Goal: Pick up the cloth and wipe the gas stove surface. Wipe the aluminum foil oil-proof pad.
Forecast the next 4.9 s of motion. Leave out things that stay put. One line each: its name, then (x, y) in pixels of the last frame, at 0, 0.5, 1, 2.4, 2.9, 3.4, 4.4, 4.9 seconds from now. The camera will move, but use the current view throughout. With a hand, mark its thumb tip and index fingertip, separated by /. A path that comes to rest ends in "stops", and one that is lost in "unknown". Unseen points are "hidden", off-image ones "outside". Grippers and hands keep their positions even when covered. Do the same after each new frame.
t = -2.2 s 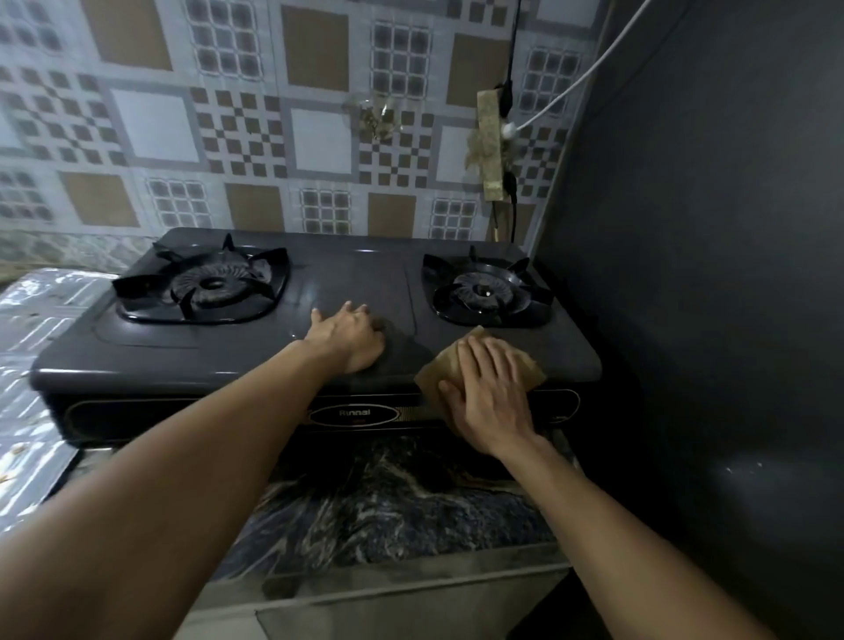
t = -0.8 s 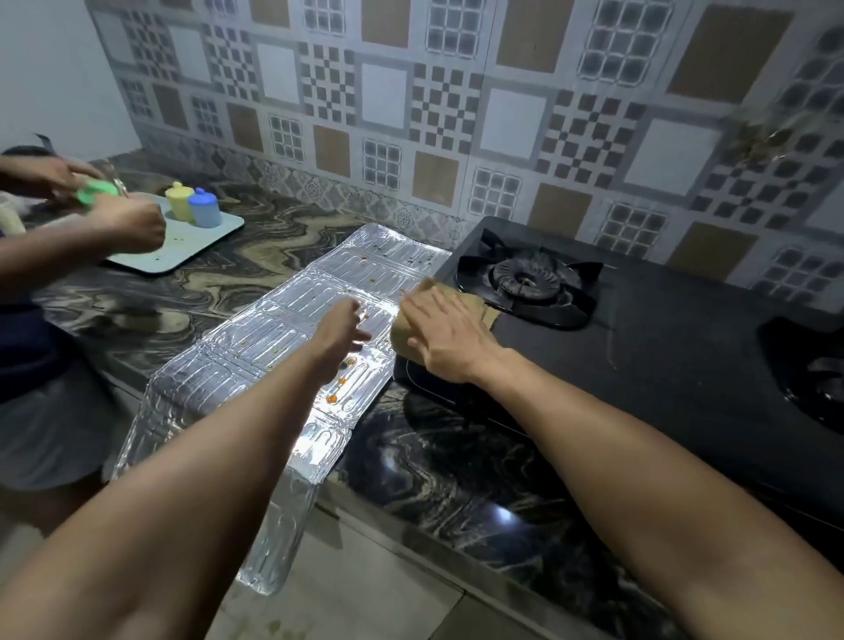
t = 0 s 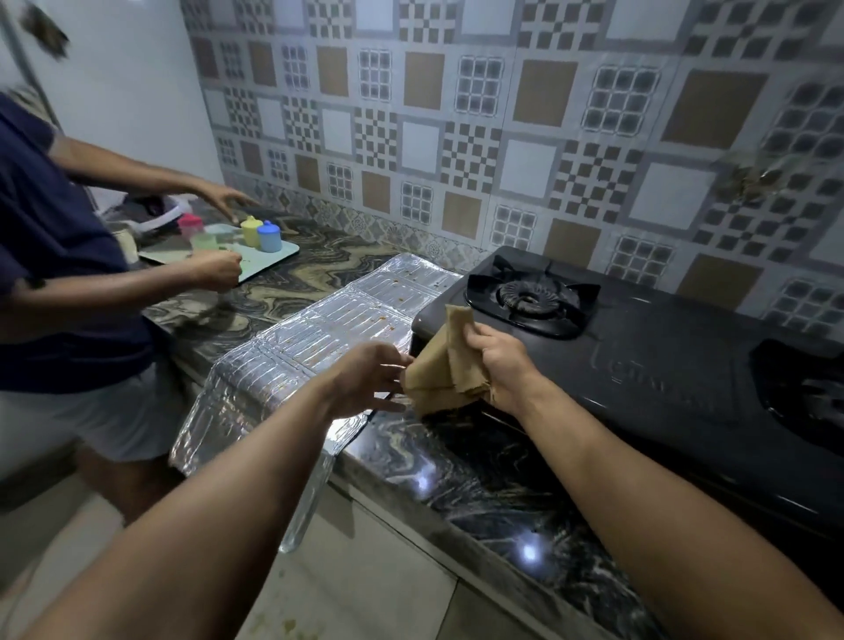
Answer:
brown cleaning cloth: (446, 366) (426, 395) (362, 402) (320, 406) (263, 459) (277, 359) (267, 347) (240, 412)
aluminum foil oil-proof pad: (316, 343) (316, 343) (316, 343) (321, 361) (313, 368) (313, 367) (325, 364) (326, 361)
left hand: (400, 362)/(418, 369) (409, 387)/(413, 375) (341, 391)/(336, 371) (197, 480)/(227, 479) (170, 478)/(224, 465) (169, 474)/(221, 463) (135, 451)/(174, 445) (145, 437)/(186, 432)
right hand: (461, 331)/(449, 327) (441, 332)/(408, 366) (394, 395)/(396, 375) (302, 428)/(287, 407) (256, 484)/(232, 459) (279, 381)/(268, 368) (278, 357)/(263, 361) (219, 431)/(195, 415)

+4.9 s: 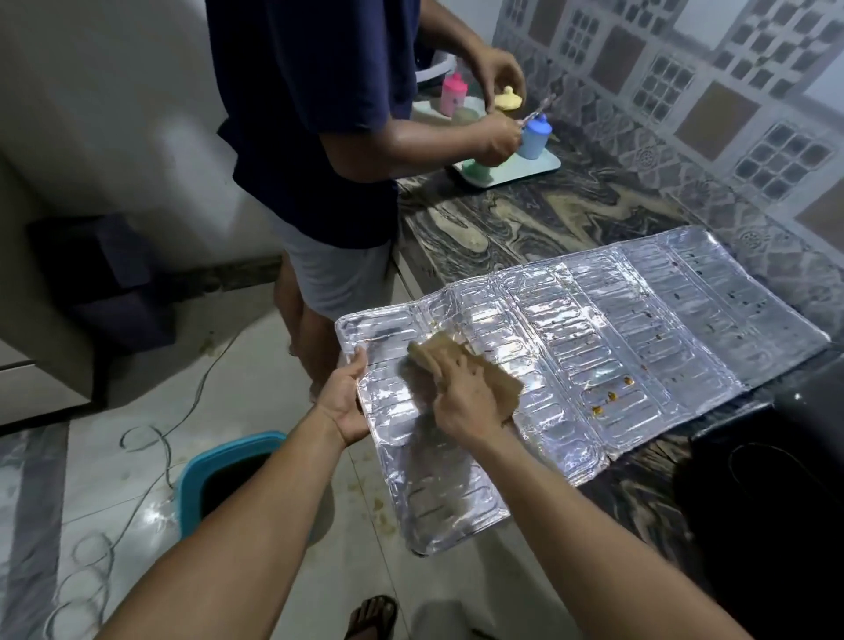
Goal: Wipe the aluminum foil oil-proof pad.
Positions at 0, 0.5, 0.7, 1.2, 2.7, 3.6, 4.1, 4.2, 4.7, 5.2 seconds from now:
brown cleaning cloth: (468, 371) (498, 265) (482, 324) (481, 270) (356, 327) (440, 424) (518, 382) (567, 350) (563, 378) (663, 361)
aluminum foil oil-proof pad: (574, 350) (572, 351) (570, 351) (561, 358) (534, 353) (552, 343) (568, 335) (565, 334) (558, 340) (565, 345)
left hand: (370, 347)/(403, 356) (360, 337)/(398, 351) (356, 336)/(396, 348) (345, 330)/(383, 335) (305, 298)/(385, 315) (370, 338)/(374, 339) (403, 337)/(383, 316) (443, 333)/(426, 309) (521, 369)/(486, 308) (511, 370)/(477, 304)
right hand: (441, 382)/(422, 348) (491, 287)/(485, 278) (448, 334)/(428, 301) (492, 268)/(482, 258) (371, 349)/(352, 335) (471, 425)/(457, 425) (527, 370)/(502, 383) (580, 343)/(555, 339) (548, 411)/(541, 371) (631, 366)/(654, 336)

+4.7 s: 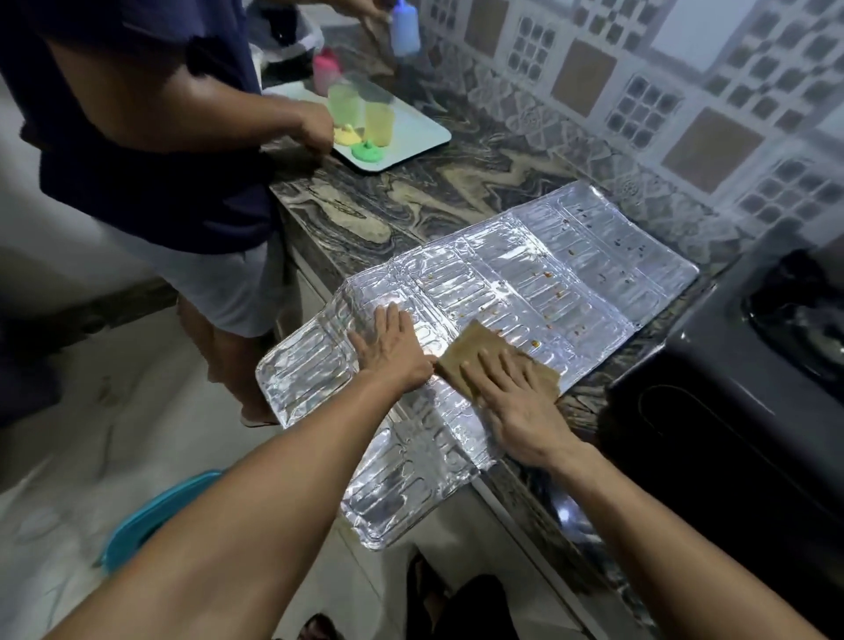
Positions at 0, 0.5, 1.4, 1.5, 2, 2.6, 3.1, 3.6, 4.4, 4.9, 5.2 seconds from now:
brown cleaning cloth: (485, 362) (575, 321) (511, 299) (471, 317) (478, 262) (527, 256) (502, 259) (495, 262) (569, 334) (518, 367) (584, 341)
aluminum foil oil-proof pad: (475, 323) (482, 326) (501, 317) (503, 318) (509, 313) (506, 322) (514, 320) (519, 319) (485, 322) (474, 330) (476, 325)
left hand: (445, 359)/(400, 303) (436, 361)/(390, 300) (439, 365)/(385, 294) (438, 364)/(384, 294) (438, 365)/(381, 294) (439, 366)/(384, 293) (438, 367)/(426, 288) (438, 365)/(428, 283) (430, 378)/(416, 300) (437, 370)/(424, 285) (436, 372)/(431, 283)
right hand: (476, 399)/(465, 358) (547, 332)/(563, 298) (493, 315)/(483, 280) (455, 336)/(444, 298) (455, 287)/(453, 245) (498, 266)/(504, 241) (482, 276)/(480, 240) (469, 281)/(473, 241) (535, 337)/(554, 308) (486, 369)/(505, 335) (548, 339)/(584, 312)

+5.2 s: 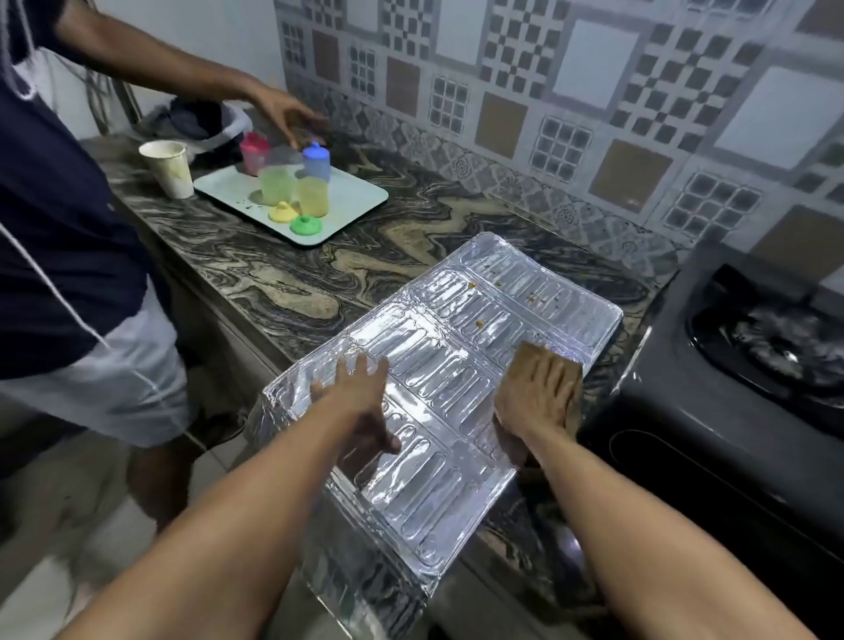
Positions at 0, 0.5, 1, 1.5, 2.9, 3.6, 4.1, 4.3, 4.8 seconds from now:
brown cleaning cloth: (547, 383) (543, 368) (472, 344) (453, 318) (426, 380) (443, 350) (443, 338) (446, 349) (436, 312)
left hand: (401, 449)/(383, 353) (404, 451)/(392, 358) (398, 448)/(390, 355) (399, 447)/(389, 354) (401, 400)/(360, 372) (388, 409)/(350, 339) stops
right hand: (512, 387)/(541, 352) (512, 354)/(524, 332) (443, 344)/(435, 315) (433, 337)/(412, 293) (425, 392)/(410, 355) (433, 342)/(429, 306) (422, 330)/(466, 329) (421, 348)/(412, 308) (411, 316)/(419, 289)

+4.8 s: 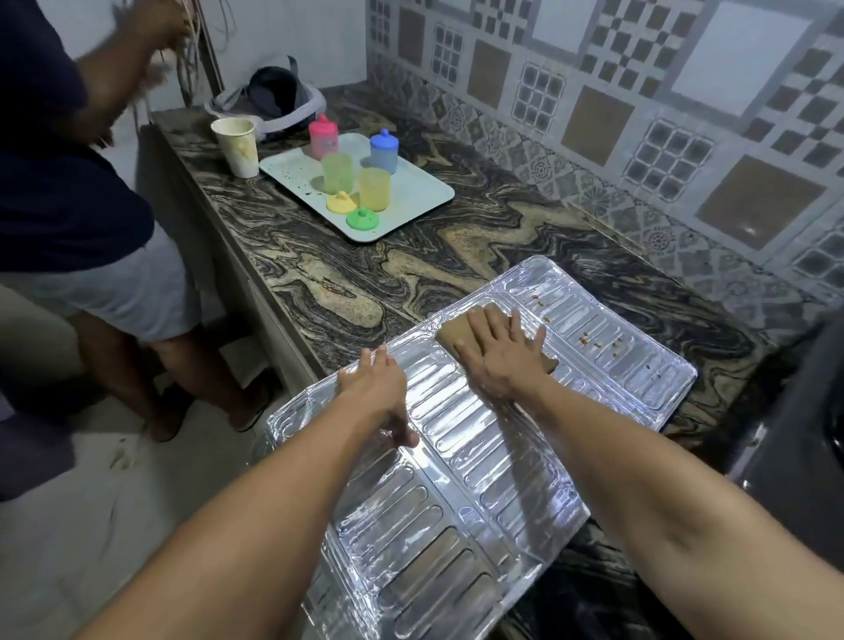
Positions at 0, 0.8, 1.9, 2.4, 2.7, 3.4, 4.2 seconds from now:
brown cleaning cloth: (488, 338) (600, 390) (594, 360) (546, 333) (508, 323) (507, 309) (619, 362)
left hand: (411, 443)/(385, 352) (408, 451)/(386, 379) (486, 425)/(437, 339) (488, 424)/(437, 338) (485, 424)/(422, 334) stops
right hand: (459, 340)/(473, 307) (570, 371)/(605, 362) (556, 347)/(585, 334) (521, 321)/(511, 310) (467, 324)/(461, 308) (474, 311)/(470, 293) (587, 356)/(615, 336)

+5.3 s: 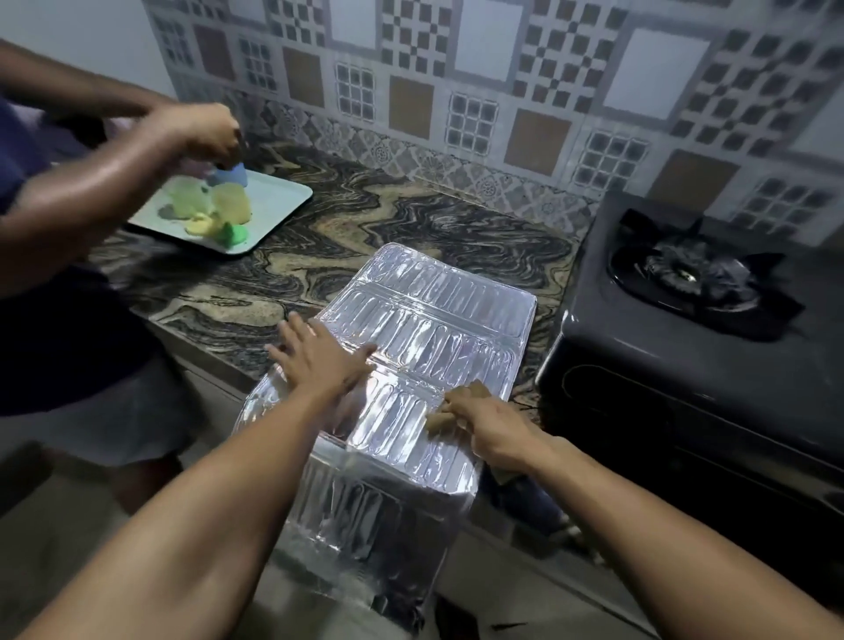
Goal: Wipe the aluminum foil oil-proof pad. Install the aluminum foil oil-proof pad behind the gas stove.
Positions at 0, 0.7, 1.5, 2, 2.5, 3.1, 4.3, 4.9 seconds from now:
brown cleaning cloth: (462, 409) (520, 454) (561, 481) hidden hidden hidden hidden hidden
aluminum foil oil-proof pad: (396, 402) (389, 404) (361, 362) (407, 208) (570, 71) outside (784, 164) (775, 159)
left hand: (377, 344)/(307, 315) (312, 361)/(262, 370) (340, 212)/(319, 195) (234, 184)/(218, 156) (408, 40)/(365, 26) outside (664, 107)/(653, 116) (643, 117)/(630, 124)
right hand: (446, 412)/(443, 430) (542, 437)/(526, 436) (418, 174)/(397, 171) outside outside outside outside (677, 115)/(672, 56)

